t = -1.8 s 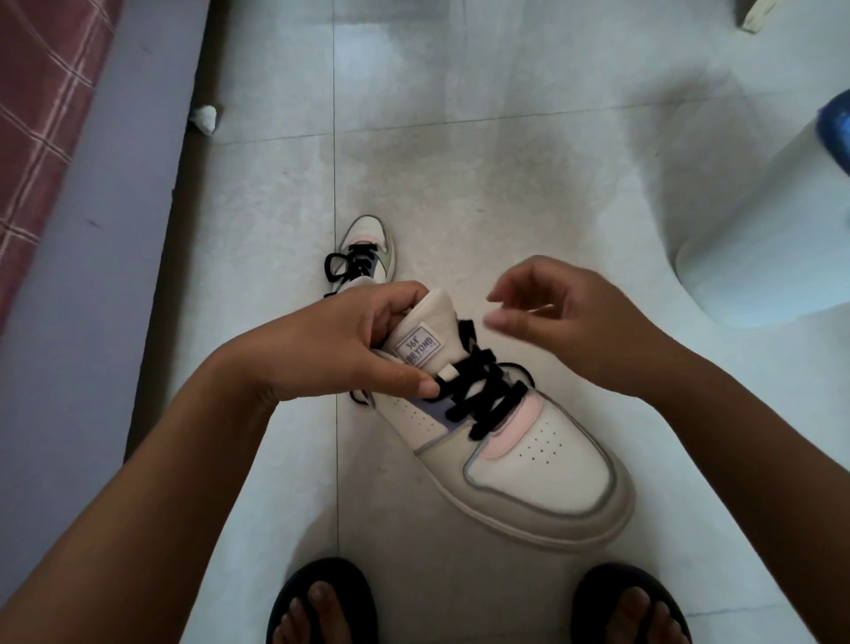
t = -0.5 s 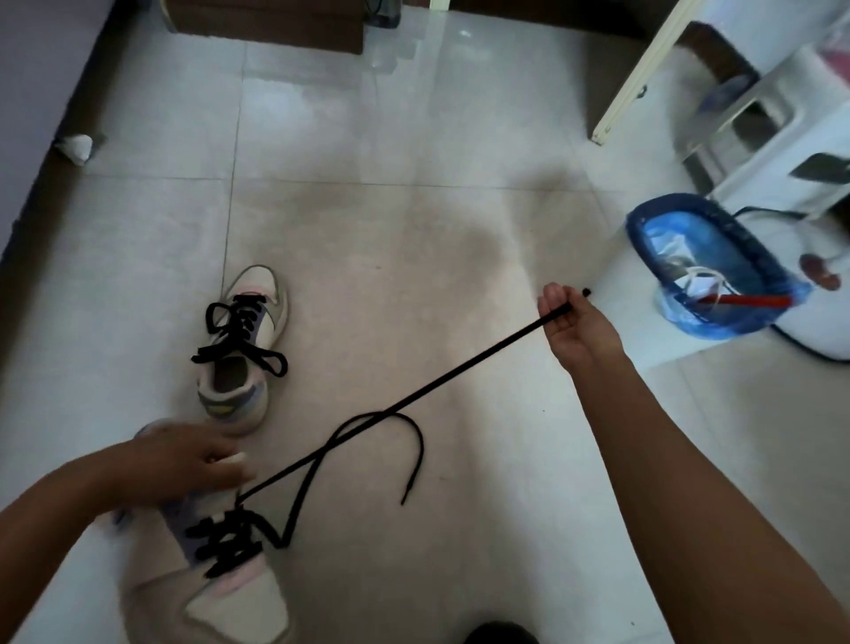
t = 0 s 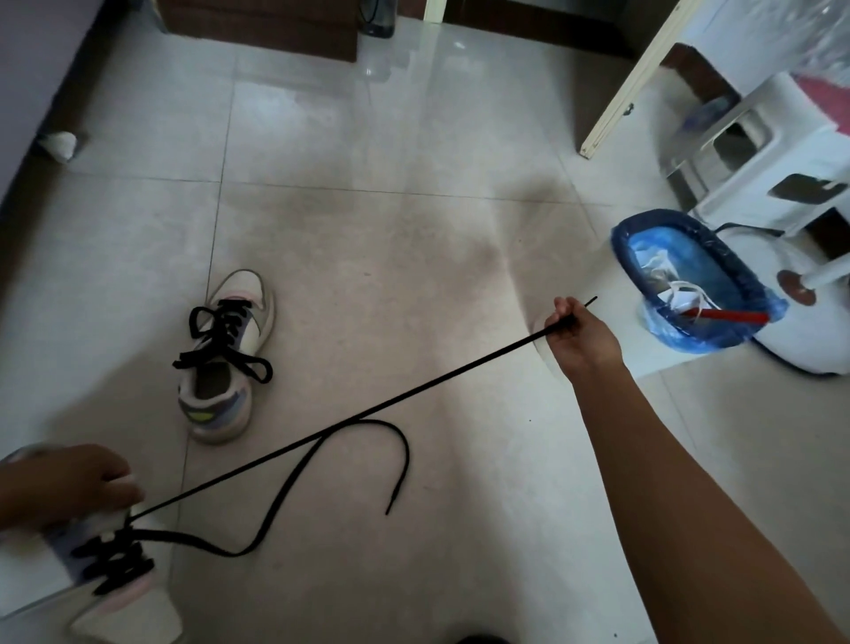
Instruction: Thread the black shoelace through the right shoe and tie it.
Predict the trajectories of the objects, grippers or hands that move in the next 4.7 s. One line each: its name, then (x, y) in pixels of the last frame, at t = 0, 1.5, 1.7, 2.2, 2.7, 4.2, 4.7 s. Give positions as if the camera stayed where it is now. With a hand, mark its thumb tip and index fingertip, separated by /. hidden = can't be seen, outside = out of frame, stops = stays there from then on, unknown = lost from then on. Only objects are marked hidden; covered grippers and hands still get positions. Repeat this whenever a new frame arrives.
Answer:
white sneaker with pink and purple trim: (93, 564) (268, 485) (268, 480) (264, 469) (289, 438) (299, 406) (303, 411)
black shoelace: (312, 441) (290, 450) (296, 450) (313, 450) (318, 420) (318, 358) (305, 383)
left hand: (123, 493)/(76, 497) (300, 353)/(241, 399) (301, 351)/(232, 390) (310, 366)/(264, 405) (265, 378)/(285, 395) (229, 343)/(243, 352) (237, 352)/(255, 363)
right hand: (564, 309)/(563, 301) (288, 404)/(280, 415) (293, 408)/(281, 421) (295, 423)/(296, 427) (287, 394)/(300, 407) (277, 378)/(293, 357) (280, 371)/(299, 366)

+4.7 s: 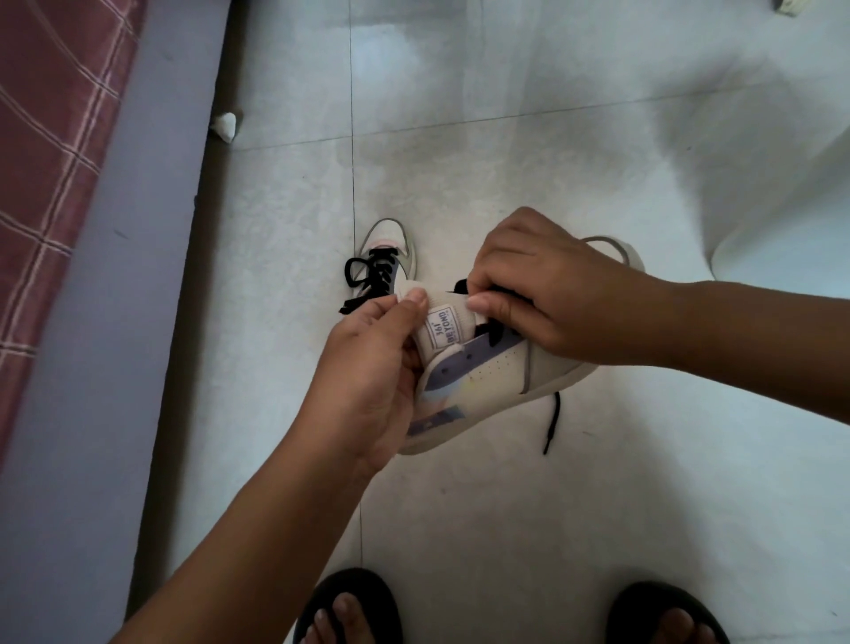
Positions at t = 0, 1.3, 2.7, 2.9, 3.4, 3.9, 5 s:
white sneaker with pink and purple trim: (491, 348) (511, 287) (538, 109) (602, 77) (652, 103) (573, 292) (528, 412)
black shoelace: (491, 319) (487, 273) (565, 152) (616, 162) (630, 172) (570, 271) (532, 380)
left hand: (422, 290)/(442, 300) (457, 331)/(481, 311) (646, 211)/(607, 223) (713, 267)/(703, 230) (681, 170)/(668, 131) outside (512, 416)/(501, 411)
right hand: (467, 307)/(479, 303) (502, 349)/(539, 270) (759, 174)/(598, 199) (767, 155)/(661, 124) (704, 232)/(688, 134) (574, 323)/(560, 290) (631, 383)/(632, 390)

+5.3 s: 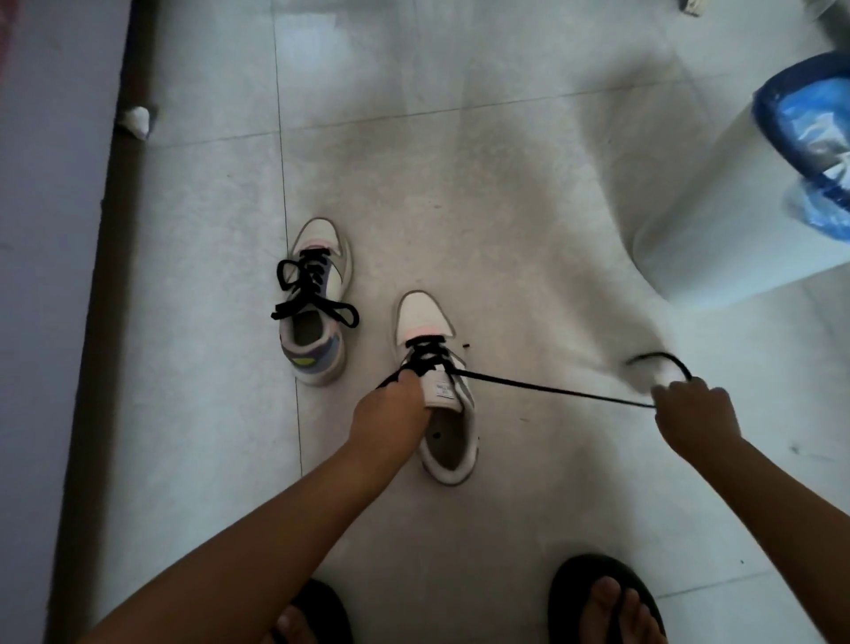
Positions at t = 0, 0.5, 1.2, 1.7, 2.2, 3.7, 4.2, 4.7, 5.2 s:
white sneaker with pink and purple trim: (436, 385) (463, 359) (484, 438) (485, 441) (491, 442) (499, 394) stops
black shoelace: (471, 372) (471, 353) (488, 399) (493, 399) (496, 400) (524, 359) (633, 354) (526, 352) (505, 354)
left hand: (423, 386)/(413, 378) (456, 394)/(437, 374) (481, 406)/(483, 401) (479, 411)/(470, 407) (468, 443)/(472, 445) (419, 257)/(425, 297) unknown
right hand: (655, 409)/(644, 394) (486, 372)/(503, 388) (507, 420)/(511, 425) (500, 419)/(508, 421) (505, 415)/(523, 432) (651, 337)/(654, 366) outside (760, 186)/(771, 185) (548, 392)/(558, 382)

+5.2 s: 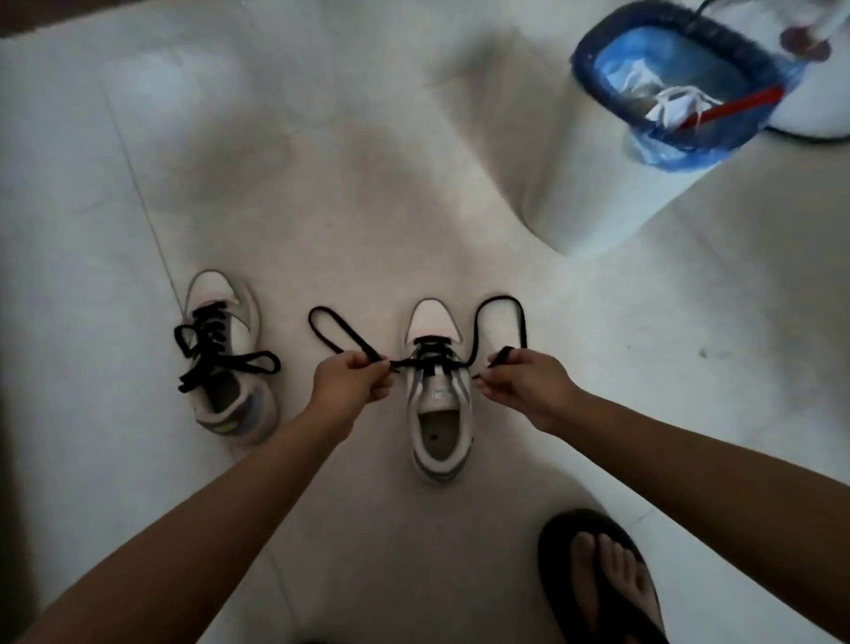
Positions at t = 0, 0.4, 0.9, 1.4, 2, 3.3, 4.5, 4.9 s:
white sneaker with pink and purple trim: (437, 388) (437, 388) (437, 388) (437, 388) (437, 398) (433, 393) (399, 341) (398, 348)
black shoelace: (433, 356) (433, 360) (432, 362) (432, 365) (429, 364) (424, 364) (404, 384) (412, 384)
left hand: (384, 370)/(385, 370) (394, 384)/(394, 383) (402, 379)/(399, 379) (420, 388)/(415, 389) (413, 396)/(412, 413) (452, 428)/(388, 393) (430, 372)/(416, 331) (469, 441)/(454, 418)
right hand: (481, 380)/(487, 368) (467, 380)/(474, 371) (462, 386)/(468, 373) (450, 385)/(461, 393) (457, 389)/(452, 376) (427, 391)/(422, 391) (428, 539)/(414, 525) (414, 344)/(403, 384)

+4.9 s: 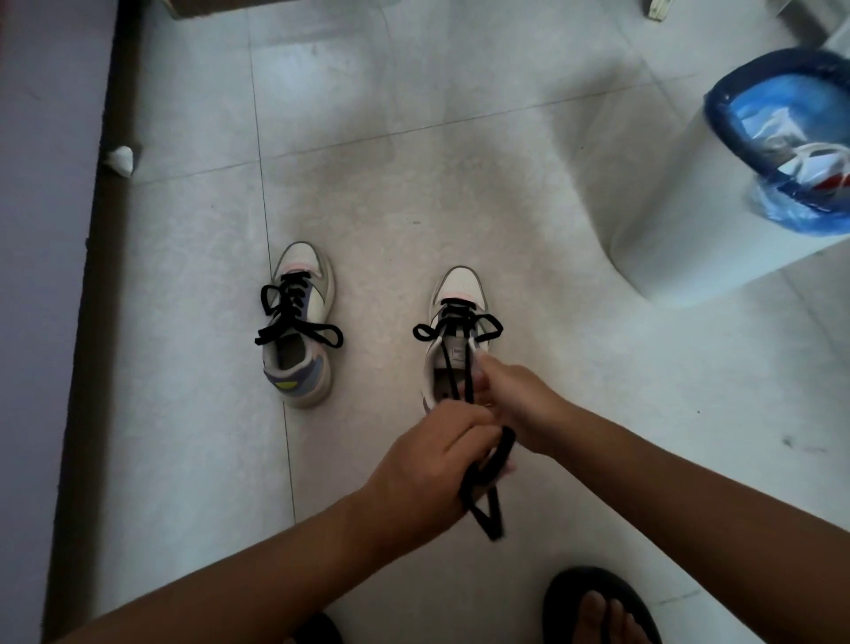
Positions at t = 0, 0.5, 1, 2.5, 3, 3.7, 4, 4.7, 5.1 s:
white sneaker with pink and purple trim: (457, 348) (457, 346) (457, 346) (462, 391) (462, 391) (462, 391) (462, 391) (455, 394) (457, 398)
black shoelace: (465, 385) (465, 379) (467, 408) (476, 397) (478, 403) (472, 404) (478, 414) (476, 438) (478, 442)
left hand: (512, 452)/(501, 427) (452, 375)/(417, 352) (453, 381)/(425, 366) (454, 354)/(449, 372) (445, 368)/(443, 378) (433, 376)/(441, 384) (442, 377)/(446, 380) (470, 437)/(422, 391) (460, 409)/(419, 381)
right hand: (474, 348)/(453, 384) (455, 360)/(448, 375) (464, 453)/(452, 485) (479, 358)/(484, 369) (484, 375)/(486, 378) (464, 423)/(485, 377) (471, 432)/(491, 404) (475, 420)/(475, 450) (471, 434)/(467, 466)

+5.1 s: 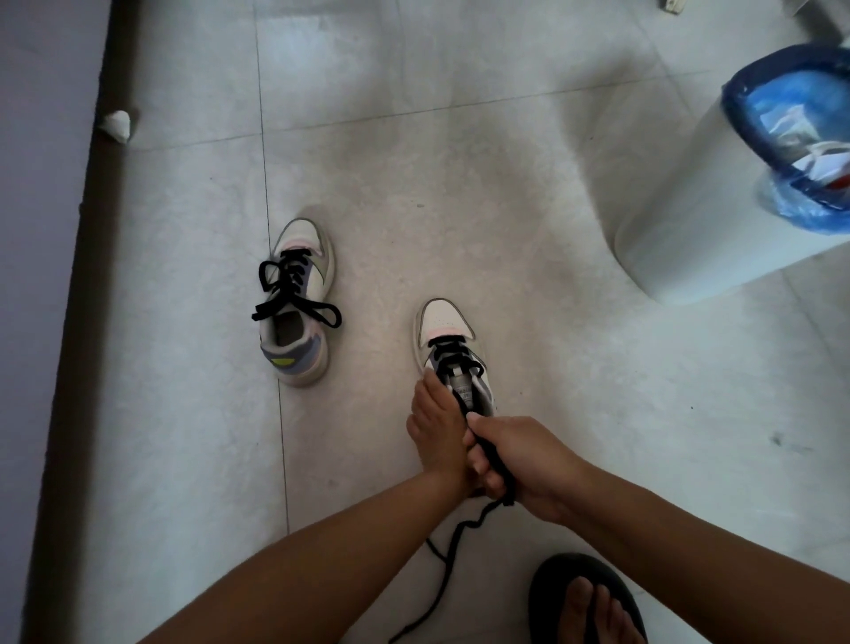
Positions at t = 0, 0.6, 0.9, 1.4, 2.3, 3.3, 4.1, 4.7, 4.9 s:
black shoelace: (475, 425) (487, 407) (470, 425) (471, 433) (466, 375) (469, 368) (464, 360) stops
left hand: (458, 393)/(418, 365) (470, 409)/(434, 366) (460, 411)/(472, 444) (450, 417)/(467, 429) (365, 325)/(359, 358) (241, 188)/(270, 167) (423, 370)/(424, 364) (430, 378)/(429, 372) (431, 379)/(430, 372)
right hand: (469, 418)/(464, 448) (494, 423)/(488, 428) (456, 469)/(464, 494) (493, 421)/(481, 443) (599, 377)/(601, 391) (674, 171)/(658, 179) (511, 366)/(511, 358) (507, 375)/(509, 367) (507, 374)/(510, 365)

